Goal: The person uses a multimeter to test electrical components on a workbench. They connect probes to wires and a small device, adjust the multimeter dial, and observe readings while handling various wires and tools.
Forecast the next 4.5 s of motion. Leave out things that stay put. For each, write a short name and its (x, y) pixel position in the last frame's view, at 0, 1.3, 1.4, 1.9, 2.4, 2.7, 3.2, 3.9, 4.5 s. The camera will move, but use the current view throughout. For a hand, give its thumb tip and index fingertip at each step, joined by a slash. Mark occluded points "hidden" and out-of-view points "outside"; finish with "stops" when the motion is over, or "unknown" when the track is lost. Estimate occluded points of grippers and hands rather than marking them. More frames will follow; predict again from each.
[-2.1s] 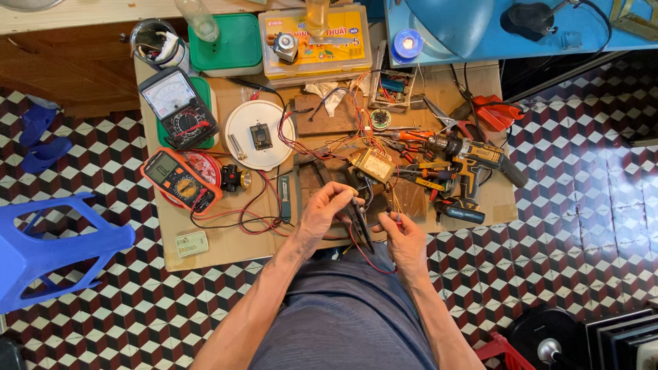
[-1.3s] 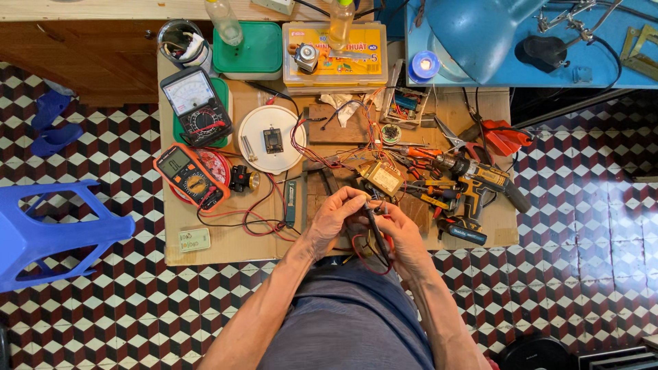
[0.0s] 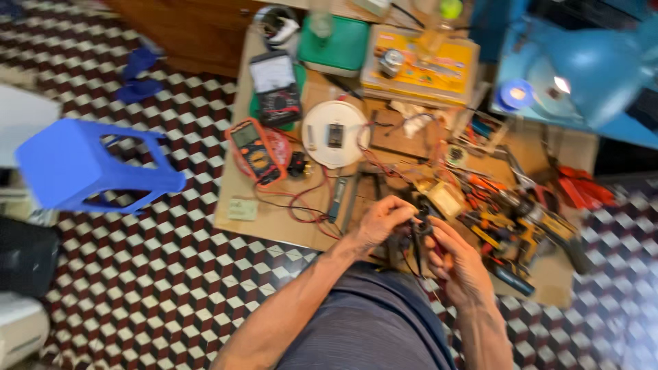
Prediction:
orange digital multimeter: (256, 152) (256, 152) (256, 152) (256, 152) (256, 152) (256, 152) (256, 152) (243, 158) (243, 152)
black test probe: (416, 248) (416, 249) (416, 249) (405, 235) (391, 221) (402, 216) (362, 211) (353, 188) (355, 193)
red test probe: (437, 248) (433, 242) (433, 241) (429, 237) (398, 225) hidden hidden hidden hidden
transformer lead wires: (423, 211) (410, 221) (409, 221) (398, 205) (386, 208) hidden hidden hidden hidden
left hand: (410, 208)/(414, 210) (406, 212)/(410, 212) (406, 211)/(410, 212) (392, 200)/(396, 201) (374, 203)/(381, 203) (366, 199)/(372, 194) (265, 183)/(261, 178) (264, 180)/(261, 175) (264, 173)/(261, 169)
right hand: (441, 232)/(430, 219) (433, 225)/(423, 215) (434, 224)/(424, 214) (427, 217)/(422, 208) (383, 225)/(387, 215) (391, 218)/(392, 212) (360, 221)/(363, 205) (350, 199)/(358, 186) (348, 201)/(359, 188)

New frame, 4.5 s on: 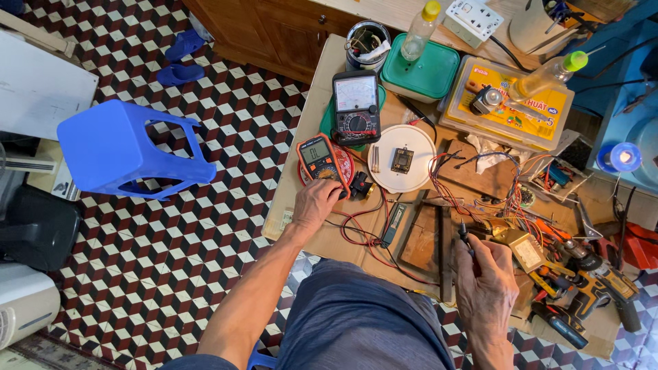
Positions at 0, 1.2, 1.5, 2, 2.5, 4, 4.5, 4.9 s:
black test probe: (467, 242) (459, 247) (457, 248) (450, 248) (443, 248) (390, 231) (366, 222) (349, 216)
right hand: (459, 249)/(470, 235) (454, 252)/(459, 241) (452, 253)/(457, 242) (445, 253)/(449, 244) (438, 255)/(442, 246) (388, 234)/(392, 234) (353, 197)/(351, 200) (354, 193)/(351, 200)

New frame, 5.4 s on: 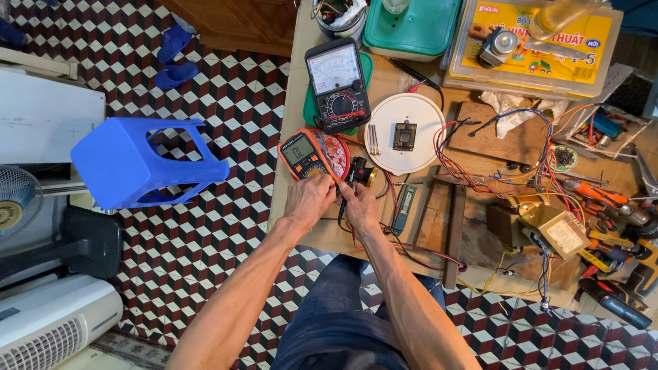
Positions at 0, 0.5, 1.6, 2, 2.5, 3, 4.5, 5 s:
orange digital multimeter: (308, 161) (309, 162) (308, 171) (303, 169) (303, 182) (349, 203) (429, 301) (443, 300)
black test probe: (343, 206) (344, 205) hidden hidden hidden hidden (407, 194) (407, 194)
left hand: (334, 188)/(327, 186) (336, 188)/(328, 185) (286, 167)/(282, 167) (293, 168)/(291, 168) (305, 187)/(309, 186) (357, 233)/(368, 207) (464, 335)/(471, 270) (461, 317)/(476, 256)
right hand: (343, 183)/(341, 191) (343, 182)/(340, 190) (359, 186)/(372, 183) (320, 188)/(335, 188) (339, 196)/(347, 199) (371, 235)/(377, 236) (485, 290)/(481, 287) (475, 259)/(462, 253)

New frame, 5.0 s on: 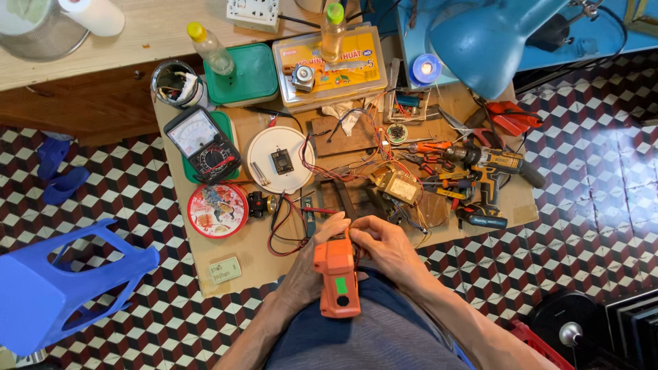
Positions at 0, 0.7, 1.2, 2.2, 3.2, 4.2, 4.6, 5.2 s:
orange digital multimeter: (338, 273) (338, 255) (328, 229) (258, 214) (261, 217) (225, 207) stops
red test probe: (317, 211) (317, 211) (317, 211) (317, 211) (317, 211) (317, 211) (318, 212) (362, 224)
left hand: (362, 280)/(343, 230) (369, 268)/(353, 220) (363, 256)/(335, 208) (261, 221)/(290, 207) (254, 223)/(286, 213) (227, 215)/(226, 213) (228, 257)/(234, 254) (295, 213)/(287, 210)
right hand: (352, 232)/(348, 231) (364, 224)/(361, 226) (368, 205)/(358, 205) (310, 223)/(308, 205) (301, 231)/(297, 222) (373, 235)/(377, 221) (337, 223)/(340, 213) (361, 237)/(359, 239)

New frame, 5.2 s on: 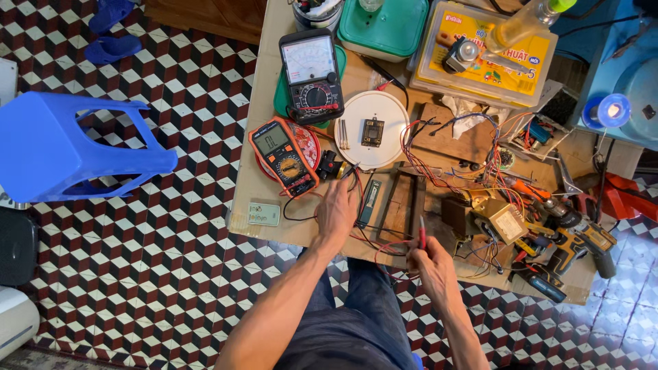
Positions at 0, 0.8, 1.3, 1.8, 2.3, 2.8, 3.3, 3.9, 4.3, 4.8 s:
black test probe: (347, 175) (361, 221) (365, 227) (368, 234) (369, 236) (367, 240) (368, 243) (362, 246) stops
red test probe: (422, 236) (400, 215) (395, 220) (388, 220) (390, 226) (388, 233) (390, 238) hidden hidden hidden
left hand: (354, 192)/(346, 185) (374, 224)/(360, 217) (379, 234)/(361, 229) (283, 182)/(272, 171) (290, 178)/(279, 169) (291, 172)/(279, 176) stops
right hand: (416, 249)/(409, 249) (400, 219)/(389, 198) (391, 217)/(377, 205) (380, 211)/(370, 200) (383, 214)/(374, 206) (381, 220)/(370, 214) (383, 224)/(372, 218) (374, 227)/(363, 219) stops

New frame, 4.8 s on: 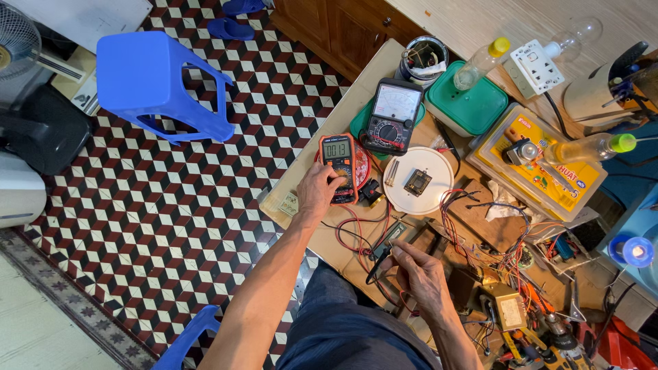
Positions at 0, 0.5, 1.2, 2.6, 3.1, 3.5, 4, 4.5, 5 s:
left hand: (344, 182)/(334, 180) (345, 181)/(334, 180) (337, 180)/(341, 174) (326, 187)/(342, 173) (327, 186)/(342, 172) (329, 185)/(342, 171) (329, 183)/(342, 170) (331, 184)/(342, 170) (338, 181)/(340, 171)

